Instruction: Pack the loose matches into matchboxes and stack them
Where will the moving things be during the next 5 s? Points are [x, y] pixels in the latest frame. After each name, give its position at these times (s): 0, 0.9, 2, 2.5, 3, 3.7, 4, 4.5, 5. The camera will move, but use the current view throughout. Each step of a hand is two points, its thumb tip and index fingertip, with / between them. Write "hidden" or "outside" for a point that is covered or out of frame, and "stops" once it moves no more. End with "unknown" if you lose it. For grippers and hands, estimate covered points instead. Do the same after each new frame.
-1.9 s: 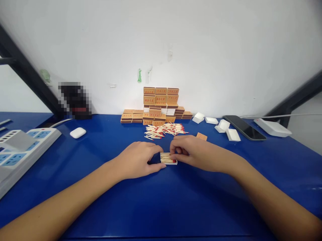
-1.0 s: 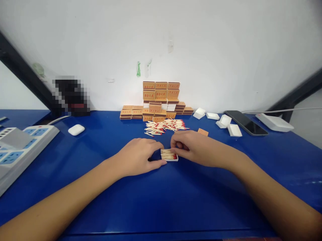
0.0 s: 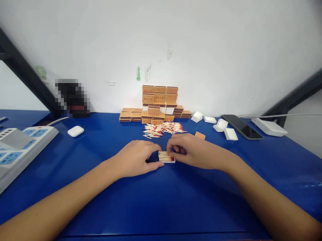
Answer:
white matchbox tray full of matches: [167, 157] [166, 156] [166, 157] [167, 155] [166, 155] [163, 145] [160, 149] [160, 149] [171, 138]
orange matchbox sleeve: [200, 135] [200, 135] [200, 135] [199, 137] [198, 138] [191, 136] [173, 142] [157, 136] [153, 134]
left hand: [162, 162]/[160, 155] [162, 163]/[159, 156] [162, 163]/[155, 158] [162, 163]/[160, 155] [162, 161]/[161, 152] [159, 151]/[156, 146] [159, 155]/[158, 141] [155, 144]/[155, 134] [150, 140]/[152, 129]
right hand: [173, 153]/[173, 157] [172, 152]/[174, 157] [172, 152]/[161, 160] [175, 148]/[166, 153] [196, 132]/[197, 135] [193, 142]/[192, 137] [177, 150]/[176, 143] [166, 157]/[165, 142] [176, 143]/[172, 137]

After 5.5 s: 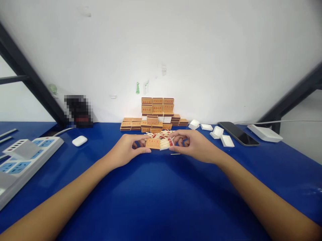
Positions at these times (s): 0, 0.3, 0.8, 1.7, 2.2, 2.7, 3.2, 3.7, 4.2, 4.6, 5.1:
orange matchbox sleeve: [153, 144] [153, 141] [157, 143] [159, 144] [129, 119] [136, 118] stops
white matchbox tray: [194, 125] [194, 125] [194, 125] [194, 125] [194, 125] [194, 125] [194, 125] [194, 125] [194, 125] [192, 125] [165, 142]
left hand: [151, 149]/[152, 138] [152, 147]/[152, 136] [154, 147]/[155, 138] [159, 152]/[159, 141] [128, 123]/[126, 117] [136, 118]/[136, 112] [136, 118]/[133, 115] [144, 145]/[144, 144] [142, 144]/[142, 144] [142, 144]/[143, 144] [151, 157]/[151, 146]
right hand: [170, 148]/[169, 142] [170, 145]/[170, 139] [164, 149]/[162, 139] [161, 155]/[157, 130] [170, 146]/[165, 126] [172, 143]/[167, 135] [190, 129]/[187, 130] [180, 113]/[182, 119] [180, 113]/[184, 117] [191, 124]/[194, 126] [165, 143]/[170, 150]

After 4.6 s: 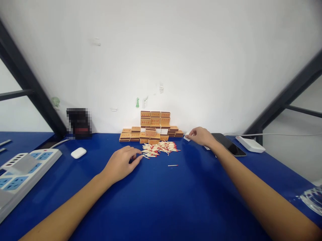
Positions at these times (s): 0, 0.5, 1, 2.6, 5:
white matchbox tray: [188, 137] [164, 154] [154, 169] [159, 174] [159, 174]
red-tipped match: [173, 165] [172, 165] [171, 165] [172, 152] [173, 157]
left hand: [141, 156]/[142, 156] [151, 170]/[150, 158] [157, 179]/[154, 164] [157, 181]/[159, 165] unknown
right hand: [186, 135]/[189, 137] [164, 156]/[168, 162] [173, 165]/[176, 165] [175, 151]/[175, 153] [179, 155]/[180, 158]

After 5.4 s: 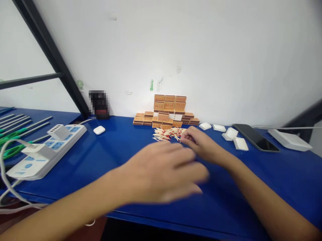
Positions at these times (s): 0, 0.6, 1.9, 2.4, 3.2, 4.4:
white matchbox tray: [169, 156] [169, 156] [167, 149] [170, 156] stops
red-tipped match: [179, 146] [167, 154] [170, 157] stops
left hand: [181, 214]/[176, 194] [167, 166]/[165, 153] [163, 153]/[165, 145] [166, 160]/[167, 152] stops
right hand: [184, 138]/[185, 142] [169, 153]/[171, 157] [195, 132]/[195, 135] [189, 137]/[190, 140] [188, 138]/[189, 138] [185, 138]/[188, 142]

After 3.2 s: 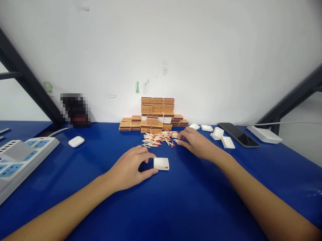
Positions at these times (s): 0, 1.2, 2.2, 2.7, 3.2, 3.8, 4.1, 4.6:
small bunch of red-tipped matches: [176, 139] [175, 143] [160, 164] [160, 163] [158, 164] [163, 167] stops
right hand: [178, 142]/[179, 142] [175, 144]/[179, 147] [163, 162]/[163, 165] [162, 161]/[162, 166] [158, 164]/[160, 168] [184, 141]/[185, 143] [181, 146]/[183, 147] [182, 148]/[186, 151]

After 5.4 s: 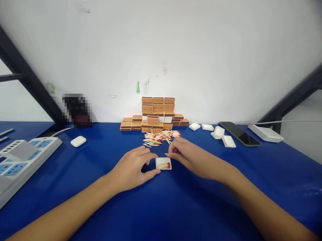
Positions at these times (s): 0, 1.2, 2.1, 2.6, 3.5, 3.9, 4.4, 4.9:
pair of red-tipped matches: [168, 155] [163, 161] hidden hidden hidden hidden hidden hidden
red-tipped match: hidden hidden hidden hidden [172, 143] [174, 143] [160, 161] [159, 161]
right hand: [169, 152]/[172, 158] [181, 145]/[178, 147] [168, 158]/[166, 161] [166, 160]/[164, 163] [176, 142]/[176, 144] [179, 142]/[181, 146] [164, 160]/[165, 164] [165, 162]/[165, 166]

